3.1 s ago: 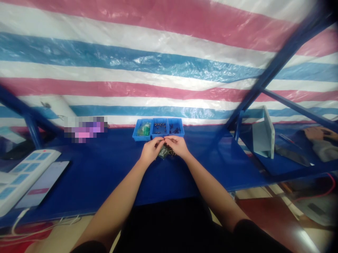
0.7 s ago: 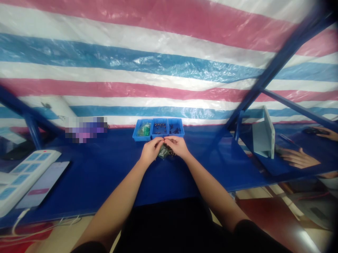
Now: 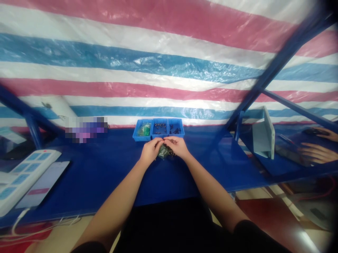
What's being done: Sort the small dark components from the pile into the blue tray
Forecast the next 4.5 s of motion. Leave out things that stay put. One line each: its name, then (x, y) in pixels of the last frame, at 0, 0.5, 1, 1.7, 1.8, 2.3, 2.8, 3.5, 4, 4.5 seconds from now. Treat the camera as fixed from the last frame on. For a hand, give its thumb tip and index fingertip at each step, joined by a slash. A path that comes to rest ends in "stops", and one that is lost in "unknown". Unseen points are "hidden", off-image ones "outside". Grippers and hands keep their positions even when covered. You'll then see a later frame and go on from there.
right hand: (166, 142)/(164, 140) (165, 139)/(164, 136) (173, 139)/(171, 137) (170, 145)/(168, 145) (169, 145)/(168, 146) (168, 146)/(167, 146) (168, 145)/(167, 144) (170, 139)/(167, 135) (166, 141)/(165, 138) (167, 140)/(167, 138)

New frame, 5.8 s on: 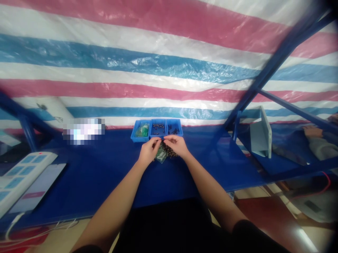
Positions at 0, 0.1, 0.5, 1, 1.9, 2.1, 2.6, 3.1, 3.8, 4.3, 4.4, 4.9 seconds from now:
small dark component: (163, 139) (162, 139) (162, 139) (162, 139) (163, 139) (162, 139) (163, 140) (163, 139) (176, 130) hidden hidden hidden
right hand: (165, 142)/(164, 138) (165, 142)/(164, 138) (165, 142)/(164, 139) (165, 142)/(164, 139) (165, 142)/(165, 139) (165, 142)/(164, 139) (165, 142)/(164, 138) (165, 142)/(165, 138) (177, 134)/(177, 130) (171, 141)/(171, 141) (171, 143)/(169, 142) (169, 144)/(168, 144)

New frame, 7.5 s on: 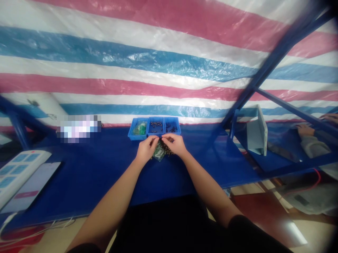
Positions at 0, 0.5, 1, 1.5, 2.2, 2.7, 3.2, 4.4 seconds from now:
right hand: (164, 139)/(162, 137) (163, 140)/(161, 138) (163, 140)/(162, 138) (164, 140)/(162, 137) (163, 140)/(162, 138) (163, 140)/(162, 137) (163, 140)/(162, 138) (172, 131)/(172, 128)

